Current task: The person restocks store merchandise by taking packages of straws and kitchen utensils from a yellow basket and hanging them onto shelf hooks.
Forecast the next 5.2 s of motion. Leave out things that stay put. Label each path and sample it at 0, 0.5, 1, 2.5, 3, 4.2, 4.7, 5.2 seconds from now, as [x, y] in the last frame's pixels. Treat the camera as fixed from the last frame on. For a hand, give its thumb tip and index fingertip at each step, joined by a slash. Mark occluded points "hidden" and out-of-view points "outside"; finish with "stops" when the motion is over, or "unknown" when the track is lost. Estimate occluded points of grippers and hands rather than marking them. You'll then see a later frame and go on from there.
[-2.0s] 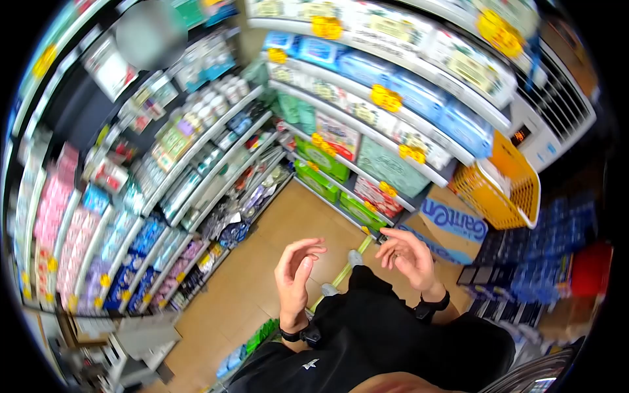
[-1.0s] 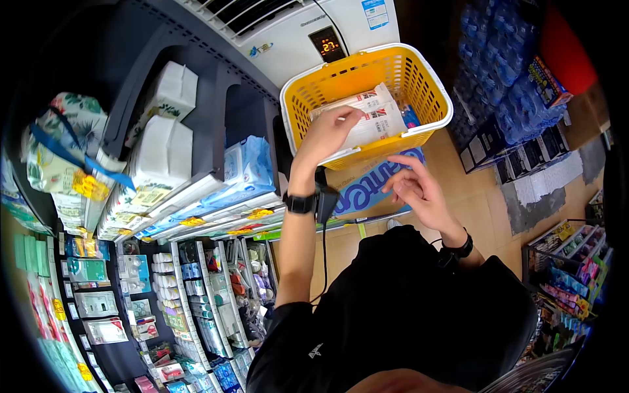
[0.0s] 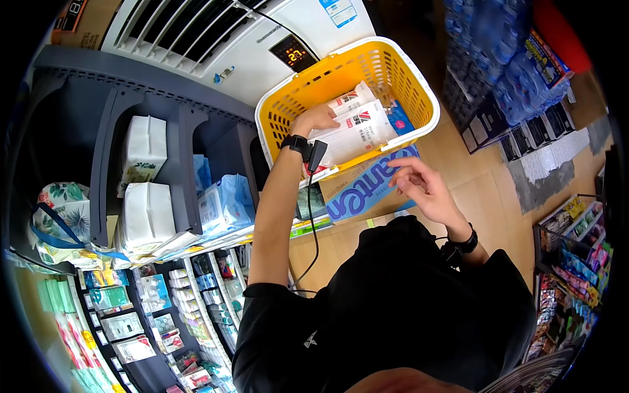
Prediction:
white packet of bent straws: [352, 133] [340, 116] [320, 99] [227, 381] [198, 369] [146, 357] [138, 354] [137, 353]
left hand: [338, 128]/[332, 118] [327, 114]/[323, 105] [296, 114]/[293, 108] outside [215, 384]/[211, 385] [168, 368]/[164, 371] [159, 366]/[155, 368] [158, 366]/[154, 367]
right hand: [401, 182]/[391, 166] [389, 187]/[379, 173] [383, 178]/[382, 144] [253, 380]/[246, 375] [216, 366]/[212, 363] [159, 354]/[156, 351] [152, 352]/[148, 349] [150, 352]/[147, 349]

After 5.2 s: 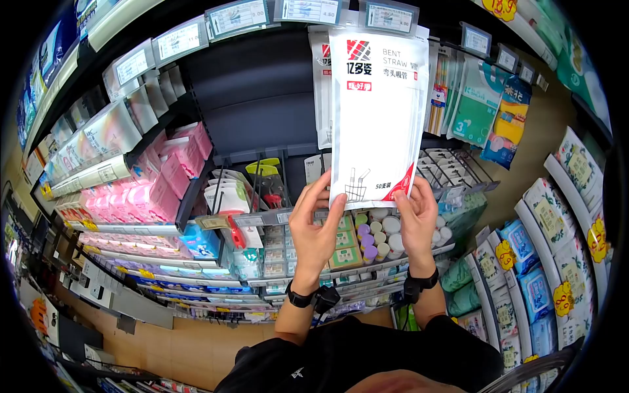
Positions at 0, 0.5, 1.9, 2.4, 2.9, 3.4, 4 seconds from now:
left hand: [342, 199]/[328, 171] [342, 200]/[330, 173] [325, 323]/[315, 297] outside/[350, 383] outside unknown
right hand: [397, 192]/[400, 177] [400, 192]/[402, 176] [400, 227]/[408, 190] [411, 374]/[413, 345] outside unknown

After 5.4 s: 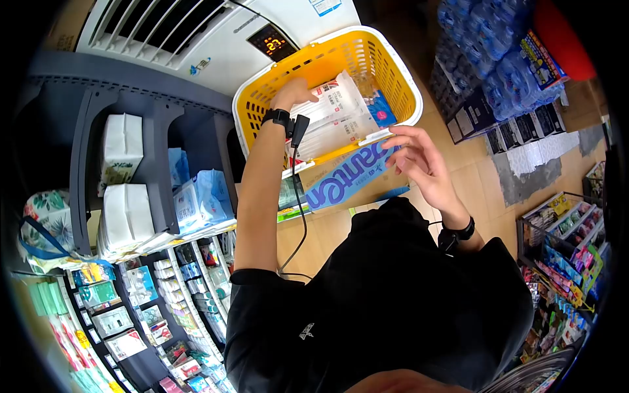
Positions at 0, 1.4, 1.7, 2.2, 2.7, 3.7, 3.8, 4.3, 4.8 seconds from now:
white packet of bent straws: [322, 106] [312, 80] [281, 100] [216, 267] [212, 355] [206, 378] [196, 377] [165, 363] [148, 362]
left hand: [317, 101]/[308, 91] [315, 82]/[304, 72] [290, 101]/[279, 88] [248, 256]/[233, 238] [253, 348]/[244, 338] [238, 373]/[230, 372] [225, 372]/[218, 373] [194, 360]/[189, 364] [172, 361]/[168, 365]
right hand: [403, 163]/[394, 130] [387, 154]/[378, 127] [375, 149]/[373, 114] [310, 235]/[305, 224] [257, 323]/[254, 318] [233, 360]/[227, 355] [222, 359]/[217, 354] [183, 348]/[178, 344] [161, 348]/[158, 345]

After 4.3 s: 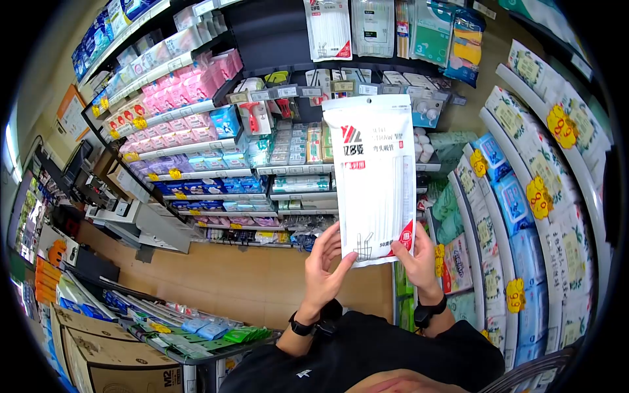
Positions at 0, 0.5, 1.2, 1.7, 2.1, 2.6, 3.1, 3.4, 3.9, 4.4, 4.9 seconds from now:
white packet of bent straws: [374, 181] [346, 92] [330, 31] [328, 27] [327, 28] [329, 26] [342, 47] stops
left hand: [355, 254]/[337, 223] [334, 156]/[317, 130] [320, 74]/[309, 57] [319, 68]/[308, 51] [311, 69]/[297, 55] [301, 82]/[288, 69] [311, 110]/[300, 96] [324, 159]/[312, 140] [340, 238]/[332, 216] [313, 316]/[311, 290] unknown
right hand: [393, 242]/[396, 225] [370, 145]/[371, 133] [349, 68]/[351, 61] [346, 62]/[349, 53] [342, 53]/[344, 48] [338, 54]/[344, 50] [344, 90]/[348, 76] [360, 154]/[359, 135] [385, 250]/[385, 223] [359, 332]/[365, 301] outside/[380, 392]

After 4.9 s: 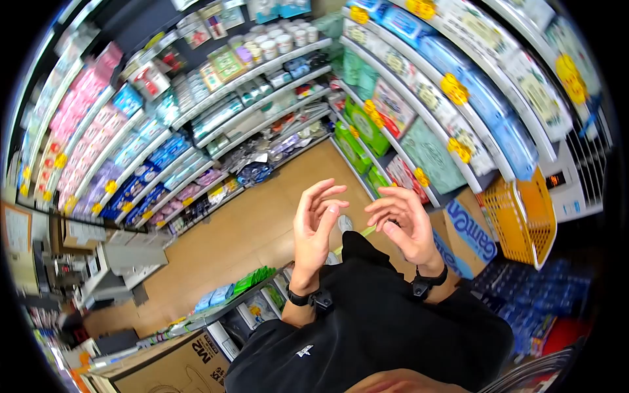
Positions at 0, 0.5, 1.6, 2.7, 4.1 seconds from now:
white packet of bent straws: hidden [515, 202] [515, 202] [517, 209] [556, 223]
right hand: [385, 225]/[383, 188] [486, 253]/[495, 230] [540, 260]/[545, 251] [541, 264]/[543, 257] [543, 256]/[550, 248]

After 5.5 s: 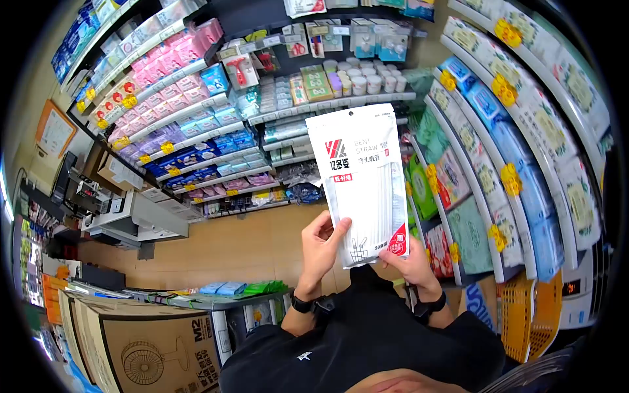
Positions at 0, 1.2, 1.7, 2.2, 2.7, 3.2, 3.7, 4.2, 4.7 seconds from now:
white packet of bent straws: [363, 185] [322, 19] outside stops
left hand: [348, 220]/[348, 215] [315, 59]/[307, 52] [299, 22]/[294, 17] [296, 18]/[292, 13] [296, 18]/[292, 13] [296, 18]/[293, 14] [286, 19]/[283, 15] [294, 32]/[291, 27] [313, 63]/[313, 59]
right hand: [380, 254]/[383, 246] [340, 53]/[340, 52] [321, 20]/[321, 19] [318, 16]/[318, 13] [317, 16]/[318, 13] [317, 13]/[318, 11] [313, 7]/[314, 5] [320, 18]/[331, 4] [357, 60]/[358, 46]

